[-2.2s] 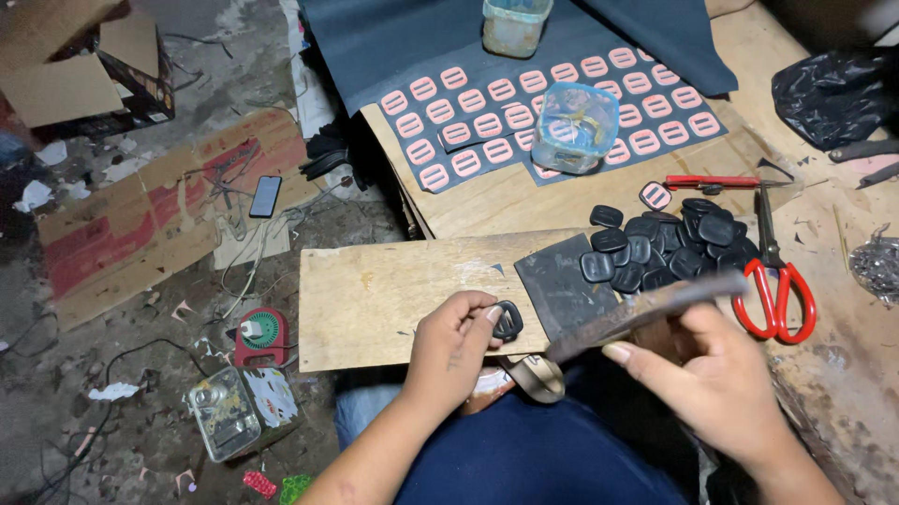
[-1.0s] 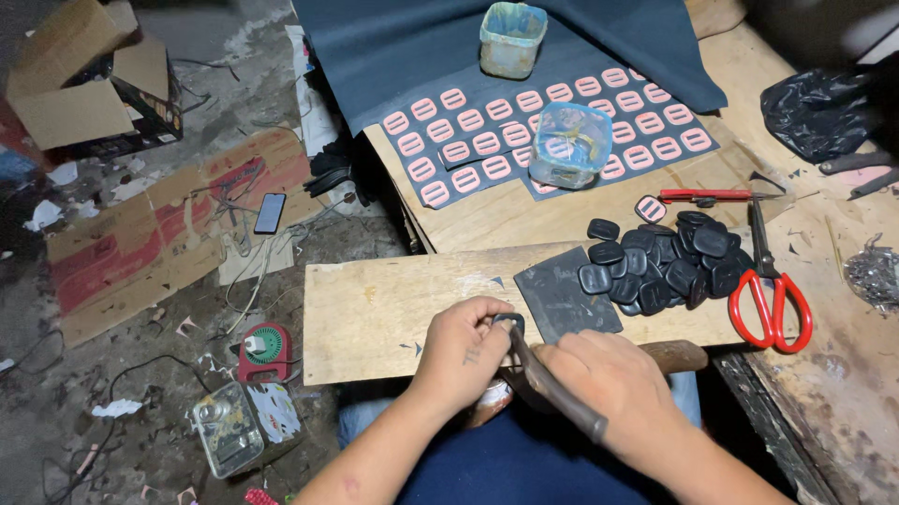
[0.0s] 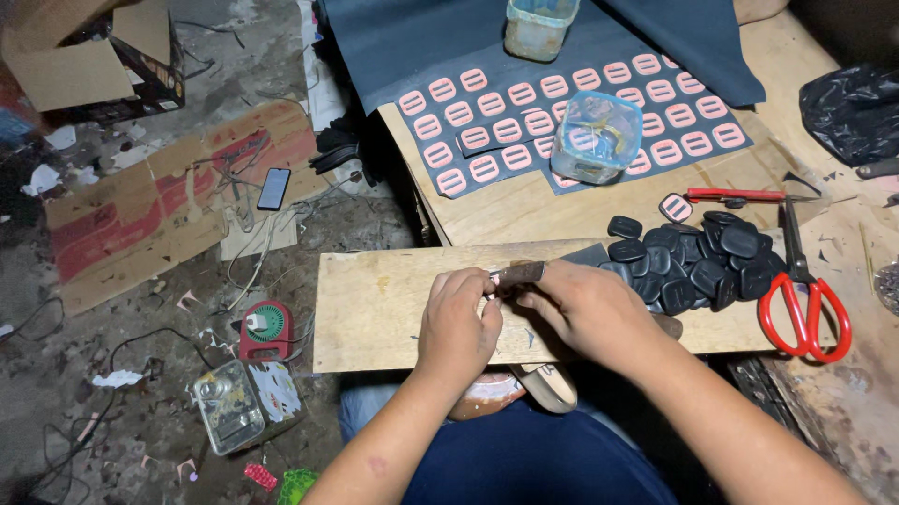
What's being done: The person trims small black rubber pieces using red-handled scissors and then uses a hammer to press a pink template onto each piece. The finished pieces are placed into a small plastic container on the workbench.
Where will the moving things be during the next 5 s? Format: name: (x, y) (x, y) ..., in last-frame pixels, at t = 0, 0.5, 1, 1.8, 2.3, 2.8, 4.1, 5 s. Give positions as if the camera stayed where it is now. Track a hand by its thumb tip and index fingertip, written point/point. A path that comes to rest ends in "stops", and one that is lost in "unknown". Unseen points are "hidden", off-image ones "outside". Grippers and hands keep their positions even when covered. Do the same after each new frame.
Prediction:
cobbler's hammer with wooden handle: (551, 283) (566, 278) (545, 291) (574, 318) (577, 317) (608, 309) (635, 356) (593, 404)
black rubber buckle piece with pink backing: (496, 283) (500, 285) (500, 283) (498, 279) (512, 290) (502, 287) (561, 318) (542, 326)
left hand: (492, 304)/(489, 289) (483, 303)/(488, 282) (484, 303)/(489, 280) (484, 282)/(485, 267) (495, 295)/(498, 279) (492, 299)/(485, 285) (541, 324)/(540, 307) (528, 329)/(538, 304)
right hand: (526, 304)/(518, 280) (551, 305)/(543, 279) (534, 315)/(523, 287) (559, 324)/(554, 281) (558, 331)/(563, 289) (587, 329)/(608, 304) (581, 342)/(608, 327) (550, 379)/(582, 379)

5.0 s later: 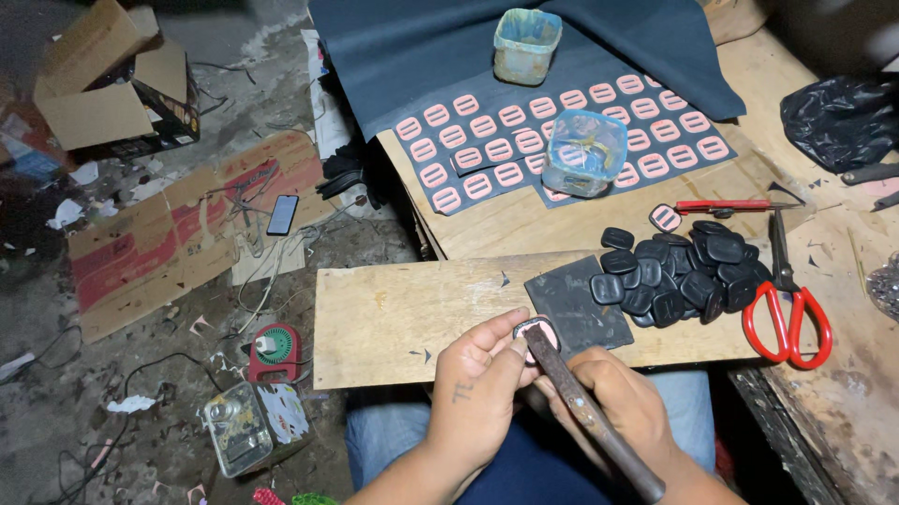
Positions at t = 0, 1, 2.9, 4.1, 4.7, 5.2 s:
cobbler's hammer with wooden handle: (587, 412) (597, 323) (584, 310) stops
black rubber buckle piece with pink backing: (535, 338) (517, 335) (582, 265) (586, 156) stops
left hand: (522, 341)/(532, 317) (508, 332)/(517, 308) outside (516, 256)/(506, 245) (518, 256)/(507, 248) (523, 263)/(520, 250)
right hand: (545, 389)/(575, 388) (585, 335)/(603, 309) (592, 268)/(594, 257) (535, 271)/(543, 265) (552, 260)/(560, 245) (604, 234)/(620, 221)

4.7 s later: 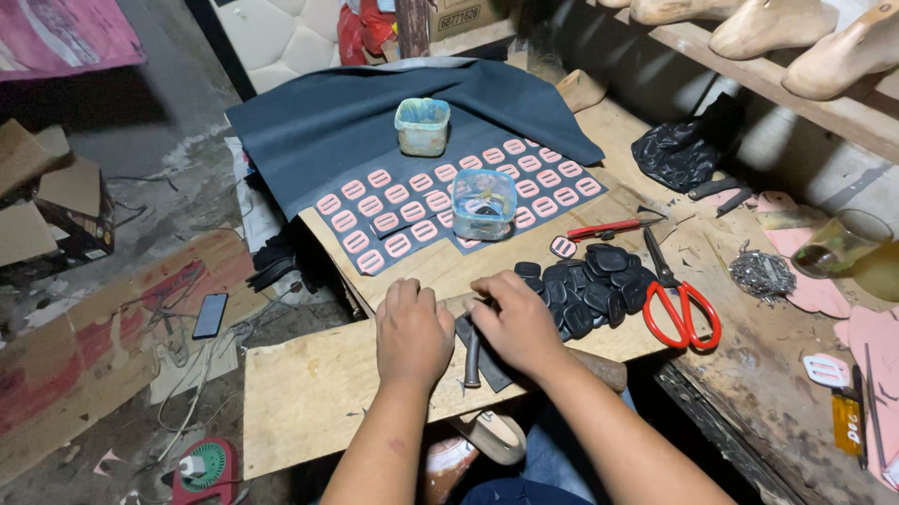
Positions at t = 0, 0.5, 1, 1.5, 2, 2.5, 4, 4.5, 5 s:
black rubber buckle piece with pink backing: (527, 269) (520, 268) (505, 254) (466, 313) (470, 314) (463, 313) (482, 307) stops
left hand: (442, 307)/(431, 302) (447, 312)/(442, 301) (444, 305)/(437, 284) (460, 320)/(458, 297) (470, 330)/(466, 308) (467, 325)/(459, 306) (478, 315)/(479, 311) (472, 312)/(466, 293) (464, 310)/(463, 290)
right hand: (471, 304)/(476, 289) (516, 275)/(527, 263) (511, 266)/(511, 256) (486, 310)/(471, 300) (482, 320)/(480, 306) (481, 321)/(470, 315) (488, 310)/(484, 303) (488, 311)/(477, 303) (491, 307)/(488, 313)

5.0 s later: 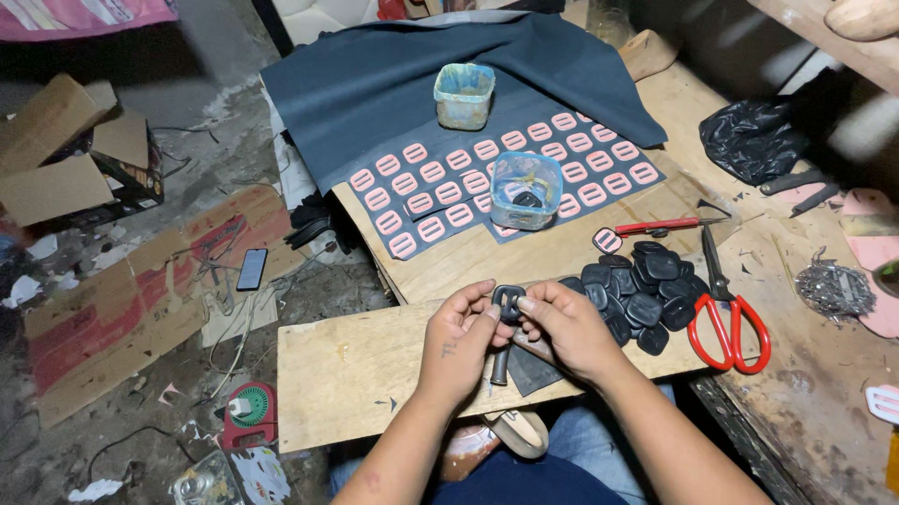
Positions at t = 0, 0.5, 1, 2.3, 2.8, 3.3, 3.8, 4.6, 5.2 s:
cobbler's hammer with wooden handle: (535, 349) (535, 349) (537, 338) (559, 369) (548, 389) (550, 377) (559, 379) (546, 396) (545, 401)
black rubber buckle piece with pink backing: (508, 303) (499, 308) (462, 309) (496, 323) (500, 325) (495, 330) (495, 340) (496, 338) (503, 348)
left hand: (495, 311)/(495, 287) (488, 314)/(494, 311) (452, 313)/(454, 300) (479, 333)/(481, 315) (482, 329)/(486, 322) (477, 335)/(483, 315) (496, 345)/(499, 329) (483, 339)/(487, 327) (487, 351)/(491, 338)
right hand: (523, 304)/(520, 309) (517, 313)/(516, 305) (528, 356)/(546, 329) (538, 380)/(533, 362) (523, 398)/(523, 372) (524, 385)/(522, 367) (535, 391)/(528, 376) (528, 407)/(529, 379) (525, 403)/(527, 380)

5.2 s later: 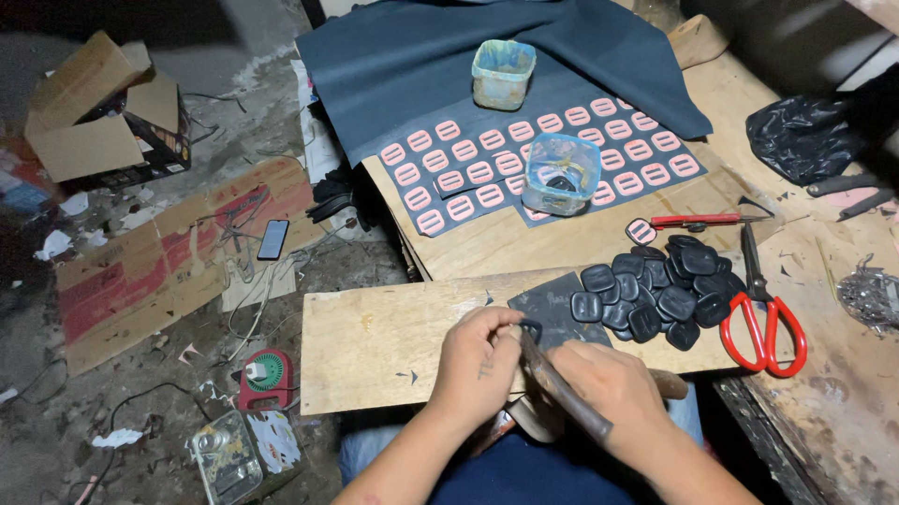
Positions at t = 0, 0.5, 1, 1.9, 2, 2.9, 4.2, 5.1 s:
cobbler's hammer with wooden handle: (566, 389) (599, 309) (540, 339) (548, 342) (536, 349) (538, 336) (569, 324) (561, 375)
black rubber buckle piece with pink backing: (528, 332) (500, 338) (495, 341) (499, 342) (501, 343) (500, 339) (506, 346) (517, 365)
left hand: (512, 334)/(517, 321) (484, 357)/(494, 341) (493, 359)/(489, 330) (503, 361)/(493, 329) (502, 364)/(492, 329) (502, 366)/(504, 350) (507, 371)/(503, 356) (516, 388)/(504, 356)
right hand: (548, 388)/(552, 366) (586, 345)/(603, 306) (546, 366)/(534, 336) (558, 375)/(546, 343) (550, 378)/(535, 342) (549, 369)/(539, 339) (563, 353)/(555, 316) (559, 400)/(553, 362)

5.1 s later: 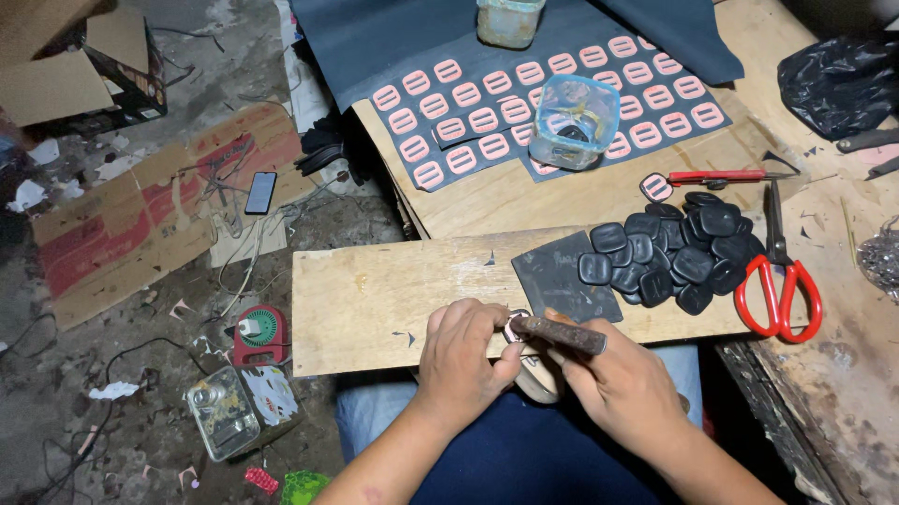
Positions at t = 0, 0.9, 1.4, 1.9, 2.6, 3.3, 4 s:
cobbler's hammer with wooden handle: (562, 337) (559, 341) (578, 290) (574, 344) (576, 298) (587, 305) (587, 305)
black rubber buckle piece with pink backing: (517, 327) (517, 323) (514, 326) (510, 331) (501, 301) (555, 275) (578, 132)
left hand: (515, 349)/(504, 318) (513, 349)/(497, 302) (512, 345)/(497, 313) (508, 348)/(499, 316) (486, 306)/(490, 290) (512, 295)/(511, 282) (522, 303)/(518, 287)
right hand: (558, 362)/(554, 324) (559, 363)/(553, 327) (586, 317)/(579, 274) (568, 367)/(558, 318) (579, 320)/(571, 285) (576, 272)/(565, 261) (613, 205)/(606, 194)

